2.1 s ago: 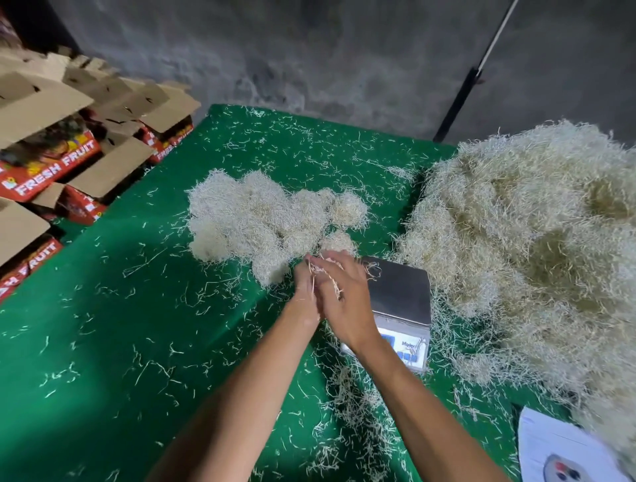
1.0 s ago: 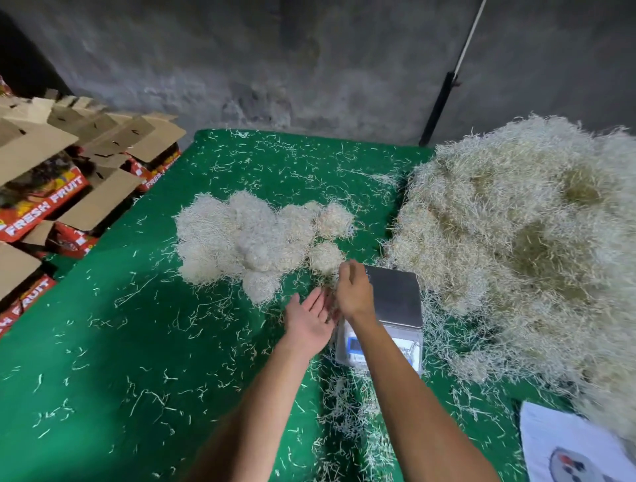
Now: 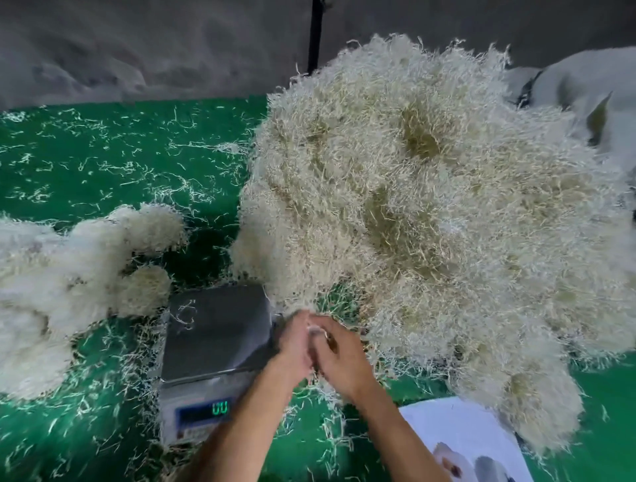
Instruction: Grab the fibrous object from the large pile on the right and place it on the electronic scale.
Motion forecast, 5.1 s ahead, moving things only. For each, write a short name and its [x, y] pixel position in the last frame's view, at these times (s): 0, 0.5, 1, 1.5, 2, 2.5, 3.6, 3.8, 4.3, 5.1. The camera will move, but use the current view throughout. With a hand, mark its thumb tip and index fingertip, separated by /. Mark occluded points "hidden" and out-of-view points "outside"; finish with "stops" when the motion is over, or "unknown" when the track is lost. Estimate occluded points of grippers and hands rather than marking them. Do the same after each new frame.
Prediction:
ball of pale shredded fibers: [314, 338] [333, 376] [344, 418] outside outside outside outside outside outside [146, 465]
left hand: [312, 307]/[323, 320] [346, 397]/[333, 359] [343, 419]/[332, 381] [313, 449]/[314, 432] outside/[252, 464] outside outside outside outside [149, 439]/[183, 447]
right hand: [314, 327]/[306, 314] [331, 338]/[325, 338] [362, 423]/[353, 441] [319, 439]/[304, 447] [278, 433]/[294, 417] outside outside/[251, 481] outside/[262, 454] outside outside/[149, 411]

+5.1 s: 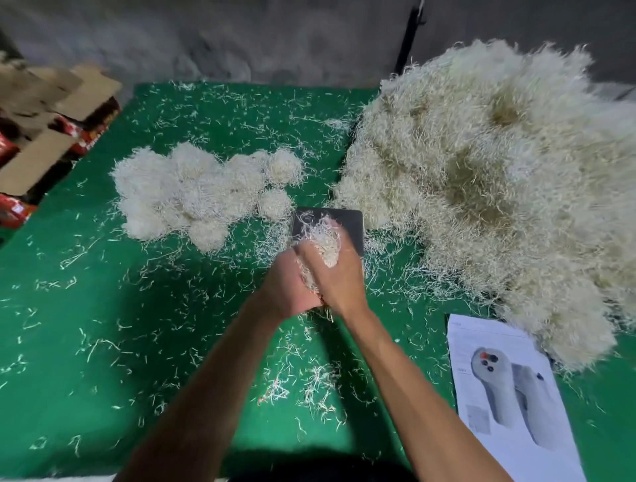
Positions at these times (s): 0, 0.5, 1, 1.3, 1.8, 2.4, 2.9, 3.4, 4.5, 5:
ball of pale shredded fibers: [319, 248] [338, 232] [338, 210] [331, 219] [323, 222] [323, 222] [332, 218] [356, 219] [349, 172] [352, 178]
left hand: [306, 254]/[329, 258] [321, 258]/[325, 226] [333, 208]/[324, 206] [311, 215]/[302, 224] [287, 195]/[287, 201] [276, 199]/[276, 202] [339, 210]/[320, 208] [366, 209]/[357, 215] [365, 167]/[330, 156] [374, 167]/[333, 160]
right hand: [303, 241]/[318, 228] [326, 234]/[326, 257] [352, 207]/[368, 204] [356, 218]/[368, 218] [379, 196]/[387, 198] [379, 199]/[385, 197] [341, 214]/[363, 211] [364, 195]/[366, 214] [359, 168]/[357, 170] [369, 180]/[367, 181]

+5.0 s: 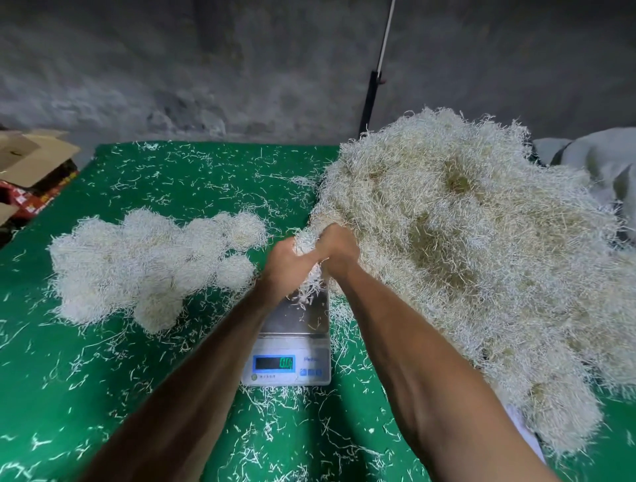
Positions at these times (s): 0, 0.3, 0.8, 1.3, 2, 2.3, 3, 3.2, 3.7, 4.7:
ball of pale shredded fibers: [309, 253] [340, 277] [287, 291] [289, 300] [283, 301] [285, 305] [284, 307] [284, 307] [284, 307] [294, 305]
left hand: [329, 244]/[289, 233] [344, 269]/[325, 262] [299, 293]/[283, 283] [287, 293]/[291, 294] [264, 290]/[260, 295] [261, 293]/[256, 301] [256, 288]/[253, 284] [251, 286]/[248, 280] [203, 303]/[214, 304] [292, 326]/[289, 278]
right hand: [329, 250]/[326, 252] [361, 254]/[356, 259] [395, 249]/[397, 273] [283, 295]/[298, 291] [304, 286]/[320, 289] [314, 293]/[321, 311] [338, 279]/[334, 294] [352, 274]/[341, 286] [356, 291]/[343, 303] [315, 331]/[333, 308]

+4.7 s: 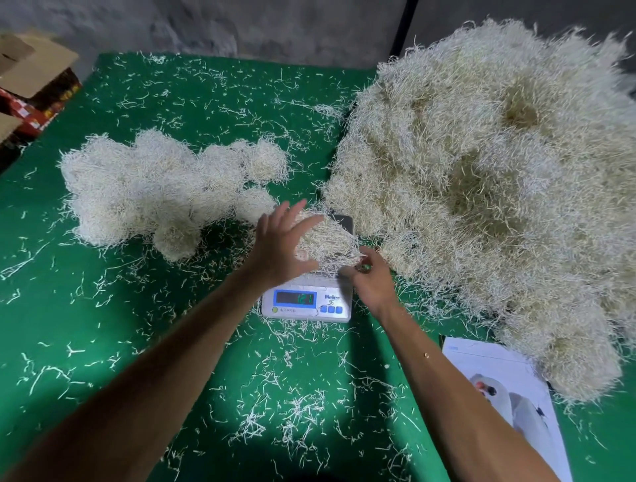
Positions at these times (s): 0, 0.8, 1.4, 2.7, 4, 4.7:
ball of pale shredded fibers: [320, 242] [335, 240] [342, 235] [296, 237] [303, 244] [303, 244]
left hand: [318, 263]/[317, 213] [337, 242]/[342, 229] [349, 232]/[344, 224] [301, 212]/[295, 218] [290, 312]/[299, 322] [296, 324]/[301, 324]
right hand: [340, 270]/[359, 249] [379, 233]/[379, 233] [358, 212]/[361, 212] [417, 233]/[418, 246] [327, 345]/[338, 348] [325, 253]/[329, 250]

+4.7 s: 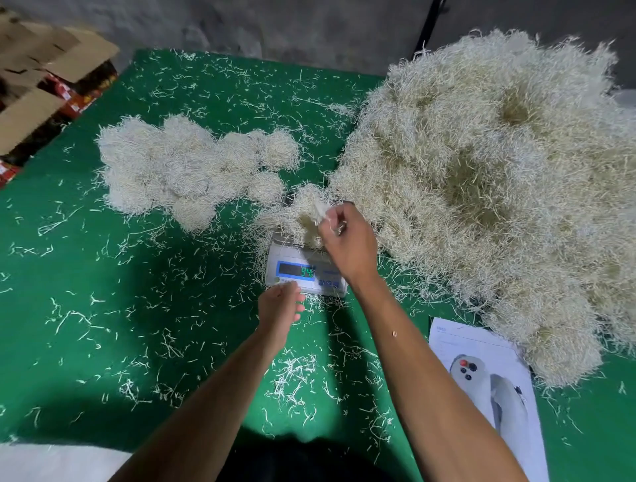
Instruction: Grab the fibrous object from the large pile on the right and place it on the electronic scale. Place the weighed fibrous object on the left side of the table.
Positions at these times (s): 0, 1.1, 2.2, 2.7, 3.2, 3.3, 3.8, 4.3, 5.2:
ball of pale shredded fibers: [305, 215] [305, 215] [281, 217] [288, 229] [295, 240] [289, 247] [232, 206] stops
loose clump of pale shredded fibers: hidden hidden hidden hidden hidden hidden hidden [367, 203] [390, 310]
left hand: [294, 291]/[299, 291] [289, 302]/[292, 301] unknown
right hand: [325, 222]/[329, 220] [343, 220]/[343, 216] [279, 211]/[280, 209] unknown

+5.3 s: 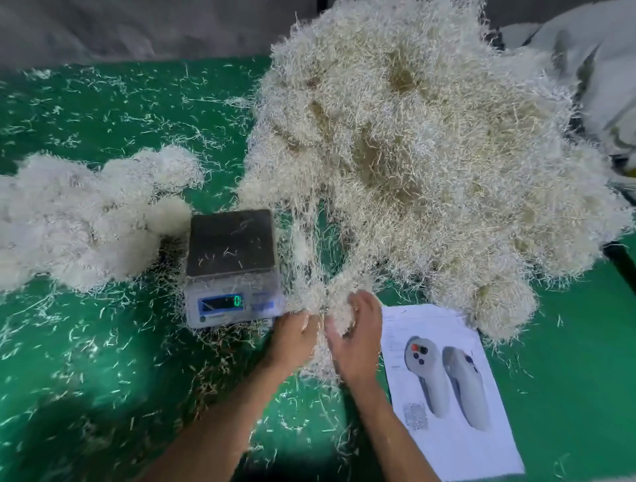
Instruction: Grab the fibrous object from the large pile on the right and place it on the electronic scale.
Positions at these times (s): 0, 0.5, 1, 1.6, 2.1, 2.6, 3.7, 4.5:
loose clump of pale shredded fibers: [324, 323] [279, 356] [142, 363] [84, 379] [152, 309] [169, 262] [195, 236] [208, 245]
left hand: [316, 315]/[311, 332] [285, 361]/[254, 347] [137, 353]/[121, 343] [24, 436]/[47, 428] [112, 374]/[107, 373] [161, 264]/[167, 256] [165, 214]/[162, 227] [192, 235]/[198, 227]
right hand: [330, 313]/[349, 294] [294, 344]/[282, 343] [153, 346]/[145, 340] [68, 298]/[97, 306] [223, 234]/[234, 236] [204, 240]/[186, 243] [227, 196]/[233, 223] [255, 204]/[252, 212]

